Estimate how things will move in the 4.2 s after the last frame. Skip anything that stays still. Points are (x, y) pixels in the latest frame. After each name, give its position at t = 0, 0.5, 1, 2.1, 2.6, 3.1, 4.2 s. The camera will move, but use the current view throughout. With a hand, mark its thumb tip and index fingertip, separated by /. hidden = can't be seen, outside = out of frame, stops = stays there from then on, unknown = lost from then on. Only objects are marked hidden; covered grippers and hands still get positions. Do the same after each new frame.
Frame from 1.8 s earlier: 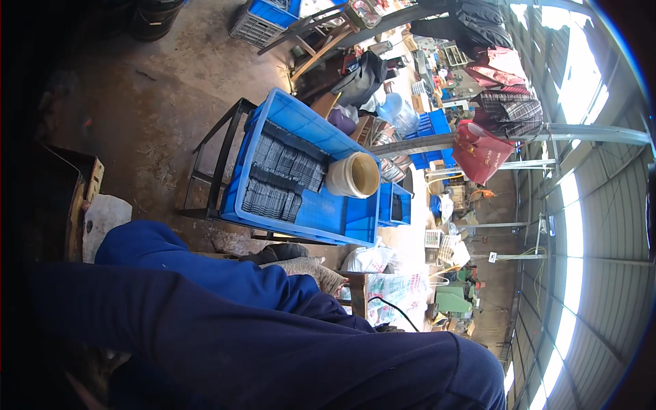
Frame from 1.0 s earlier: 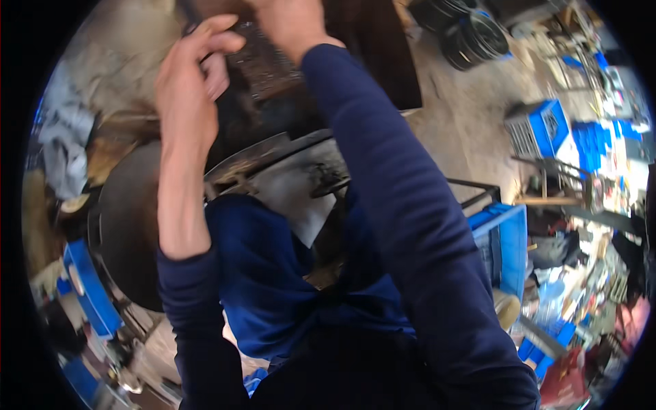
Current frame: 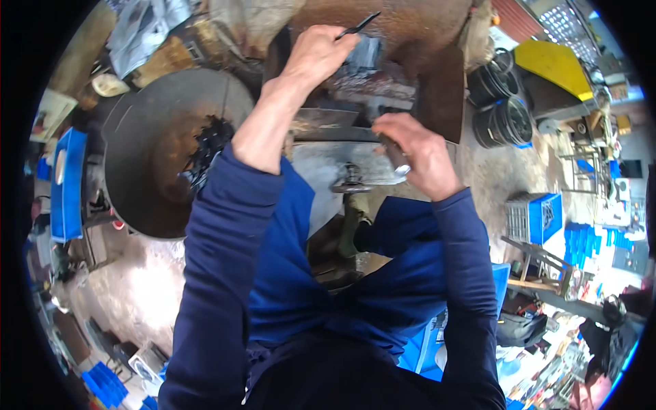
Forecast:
rusty hinged grinding jig with lever handle: (379, 100) (370, 109) (370, 109) (370, 109) (378, 104) (383, 99) (403, 57)
steel pruning shear half with serrated jaw: hidden (363, 81) (392, 55) (408, 82) (420, 124) hidden hidden
dark steel pruning shear half: (355, 29) (342, 70) (377, 45) (363, 76) (361, 76) hidden hidden
left hand: (358, 38)/(351, 43) (337, 74)/(331, 72) (379, 56)/(379, 70) (341, 74)/(349, 72) (347, 51)/(351, 50) (375, 36)/(379, 36) (358, 24)/(359, 25)
right hand: (390, 147)/(380, 129) (403, 109)/(396, 95) (400, 58)/(392, 52) (420, 79)/(408, 70) (400, 133)/(397, 124) (399, 132)/(399, 110) (406, 1)/(404, 3)

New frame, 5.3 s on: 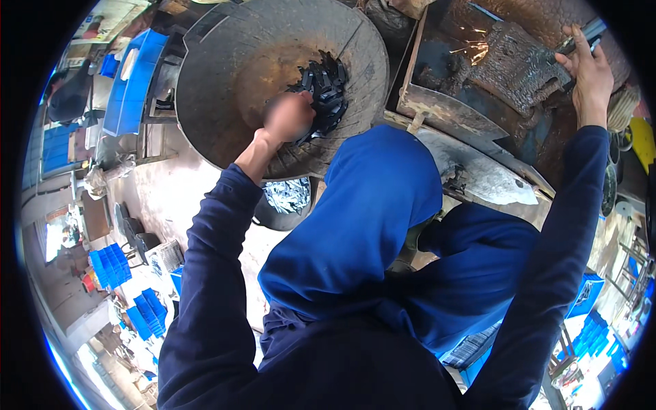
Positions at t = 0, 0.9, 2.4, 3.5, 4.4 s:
rusty hinged grinding jig with lever handle: (525, 66) (526, 67) (582, 40) (563, 58) (575, 54)
bunch of black steel shear halves: (311, 106) (393, 39) (566, 43) stops
left hand: (310, 115)/(308, 103) (380, 54)/(391, 54) (559, 54)/(553, 59) (556, 54)/(552, 57) (555, 52)/(547, 46)
right hand: (574, 29)/(568, 27) (575, 28)/(570, 28) (575, 36)/(571, 29) (575, 41)/(571, 31) (579, 50)/(574, 42)

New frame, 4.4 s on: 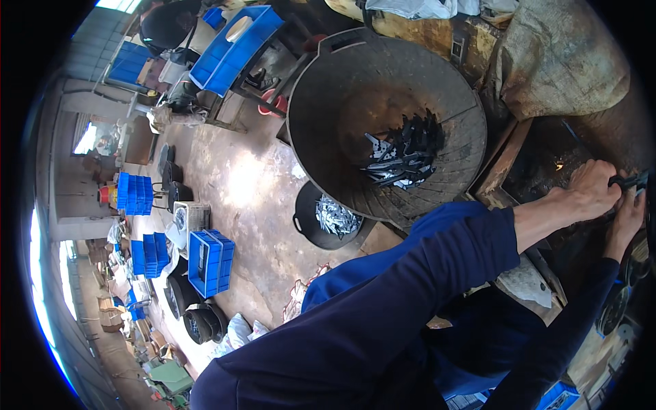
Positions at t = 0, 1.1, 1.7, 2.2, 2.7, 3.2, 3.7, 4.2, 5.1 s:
rusty hinged grinding jig with lever handle: (627, 184) (593, 218) (559, 238) stops
steel pruning shear half with serrated jaw: hidden (634, 227) (538, 298) (594, 262) (603, 259) (607, 263) (607, 266) (606, 262) (607, 270)
dark steel pruning shear half: hidden hidden (574, 216) (574, 216) (604, 229) (596, 244) (600, 242) (601, 230) (567, 199)
bunch of black steel shear halves: (620, 181) (630, 164) (600, 179) (568, 191) (605, 208) (588, 186) (596, 192) (603, 212) (568, 184)
left hand: (610, 188)/(606, 179) (621, 178)/(616, 170) (593, 186)/(582, 177) (560, 191)/(560, 180) (599, 221)/(589, 225) (582, 185)/(575, 194) (587, 198)/(578, 203) (596, 223)/(593, 222) (559, 184)/(557, 184)
right hand: (631, 183)/(630, 173) (624, 210)/(624, 201) (536, 295)/(539, 280) (585, 254)/(583, 244) (608, 242)/(605, 230) (608, 249)/(604, 239) (610, 251)/(606, 241) (607, 248)/(604, 237) (608, 256)/(604, 245)

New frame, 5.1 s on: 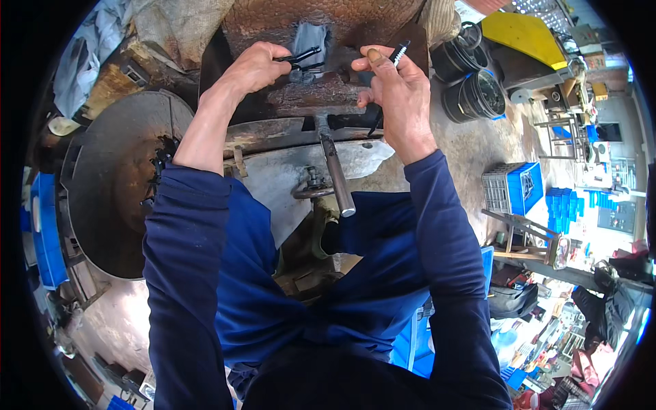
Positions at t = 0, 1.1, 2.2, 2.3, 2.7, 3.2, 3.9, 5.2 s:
steel pruning shear half with serrated jaw: (393, 64) (392, 64) (395, 64) (395, 64) (401, 64) (399, 64) (394, 66) (354, 168)
dark steel pruning shear half: (305, 68) (311, 66) (311, 65) (310, 66) (308, 65) (306, 65) (306, 70) (286, 68)
bunch of black steel shear halves: (295, 57) (294, 59) (292, 58) (291, 58) (289, 58) (287, 58) (296, 61) (267, 46)
left hand: (285, 67)/(287, 68) (285, 69)/(289, 68) (286, 67)/(289, 60) (286, 67)/(290, 60) (281, 72)/(285, 67) (280, 70)/(284, 66) (282, 71)/(282, 69) (263, 55)/(258, 62)
right hand: (374, 53)/(364, 51) (371, 55)/(362, 54) (374, 57)/(366, 55) (375, 57)/(366, 56) (382, 57)/(373, 56) (384, 60)/(373, 58) (374, 65)/(368, 64) (348, 164)/(335, 150)

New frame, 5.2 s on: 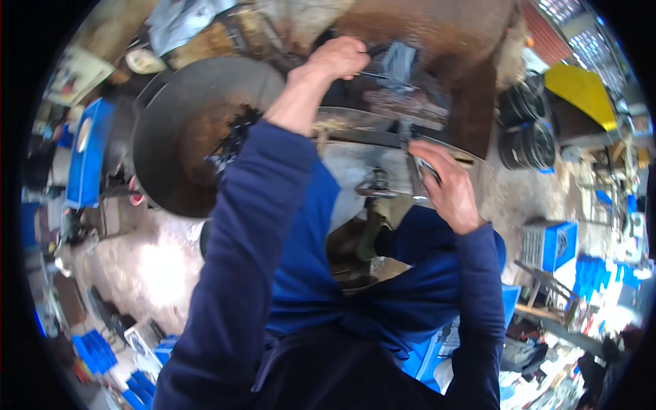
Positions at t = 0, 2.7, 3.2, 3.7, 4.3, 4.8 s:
rusty hinged grinding jig with lever handle: (406, 113) hidden hidden hidden (441, 71) (417, 74)
steel pruning shear half with serrated jaw: (428, 170) hidden hidden hidden (461, 13) (456, 14)
bunch of black steel shear halves: (369, 53) hidden hidden (437, 24) (423, 25) (415, 25)
left hand: (365, 60)/(358, 65) (435, 67)/(417, 62) (401, 72)/(388, 70) (434, 43)/(426, 45) (412, 30)/(408, 33) (407, 28)/(402, 24)

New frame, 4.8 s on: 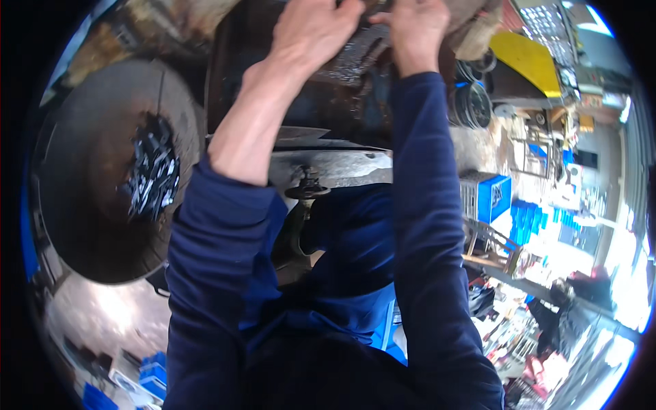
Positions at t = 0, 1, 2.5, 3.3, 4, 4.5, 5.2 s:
rusty hinged grinding jig with lever handle: (354, 56) (353, 52) (374, 104) (349, 118) (352, 127) stops
steel pruning shear half with serrated jaw: outside outside (391, 143) (363, 165) (436, 86) (439, 91) (442, 101)
dark steel pruning shear half: hidden hidden hidden (327, 76) (388, 44) (386, 66) (399, 74)
bunch of black steel shear halves: outside outside outside (312, 61) (391, 30) (343, 23) (314, 60)
left hand: (352, 1)/outside (344, 8)/(335, 15) (340, 7)/(322, 16) (303, 71)/(299, 66) (393, 55)/(386, 67) (333, 33)/(330, 51) (305, 68)/(304, 67)
right hand: outside outside (365, 145)/(371, 129) (357, 179)/(341, 165) (413, 72)/(406, 53) (425, 79)/(412, 72) (440, 82)/(419, 85)

